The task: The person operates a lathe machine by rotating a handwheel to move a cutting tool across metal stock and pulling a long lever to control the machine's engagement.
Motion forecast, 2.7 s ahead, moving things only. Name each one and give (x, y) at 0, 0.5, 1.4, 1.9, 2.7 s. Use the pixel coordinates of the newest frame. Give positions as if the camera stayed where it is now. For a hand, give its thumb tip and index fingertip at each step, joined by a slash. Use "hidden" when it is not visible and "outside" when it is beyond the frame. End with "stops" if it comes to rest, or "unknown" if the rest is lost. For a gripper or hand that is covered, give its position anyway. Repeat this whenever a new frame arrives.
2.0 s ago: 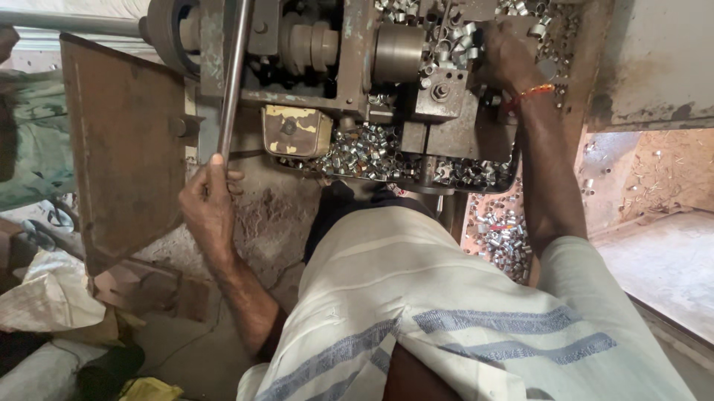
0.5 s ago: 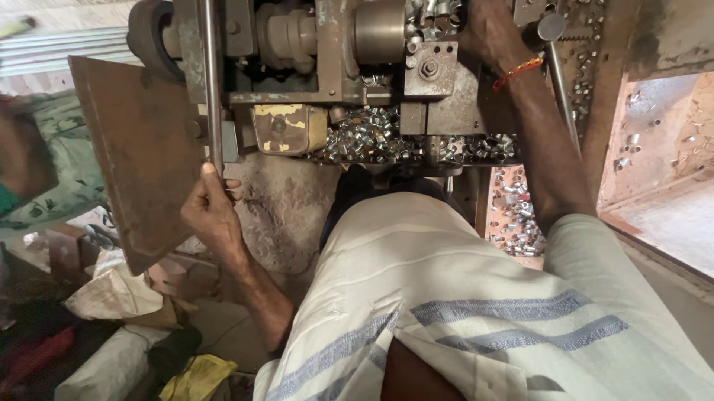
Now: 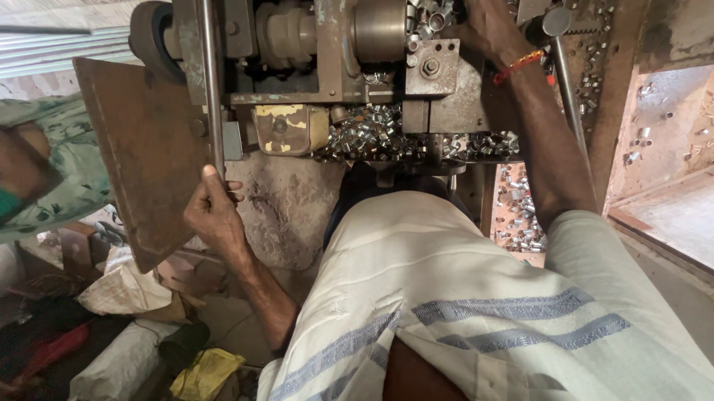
right hand: (441, 31)/outside (446, 15)/outside (447, 22)/(452, 7) (452, 14)/(451, 6) (485, 8)/(483, 8)

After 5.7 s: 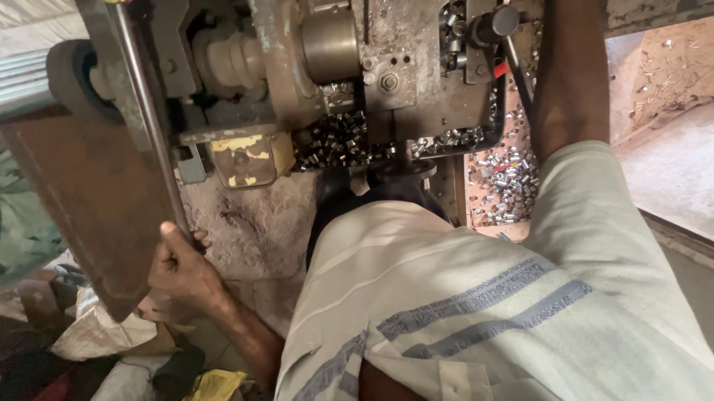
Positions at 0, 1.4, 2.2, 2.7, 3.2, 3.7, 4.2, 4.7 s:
long steel lever: (152, 123) (149, 121) (184, 149) (190, 149) (176, 149) (172, 139) (168, 132) (160, 120)
left hand: (166, 224)/(197, 234) (163, 226)/(195, 235) (183, 226)/(212, 240) (185, 218)/(208, 221) (177, 225)/(202, 231) (172, 225)/(199, 233) (168, 224)/(194, 232) (163, 224)/(190, 232)

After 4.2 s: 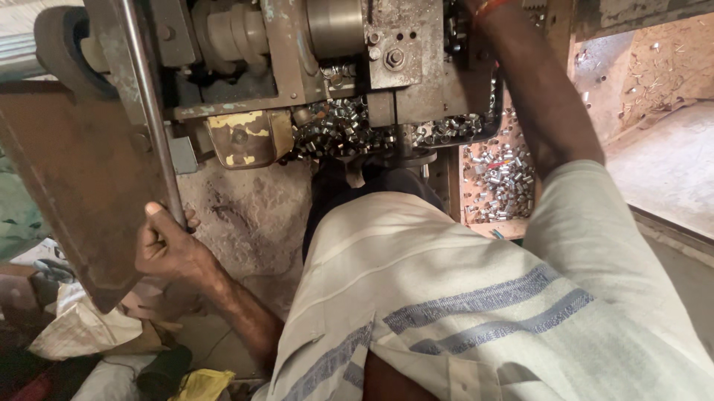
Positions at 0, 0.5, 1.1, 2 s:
long steel lever: (153, 111) (145, 98) (143, 97) (135, 103)
right hand: (473, 51)/(472, 31) (464, 54)/(469, 33) (471, 33)/(483, 14) (513, 26)/(530, 15)

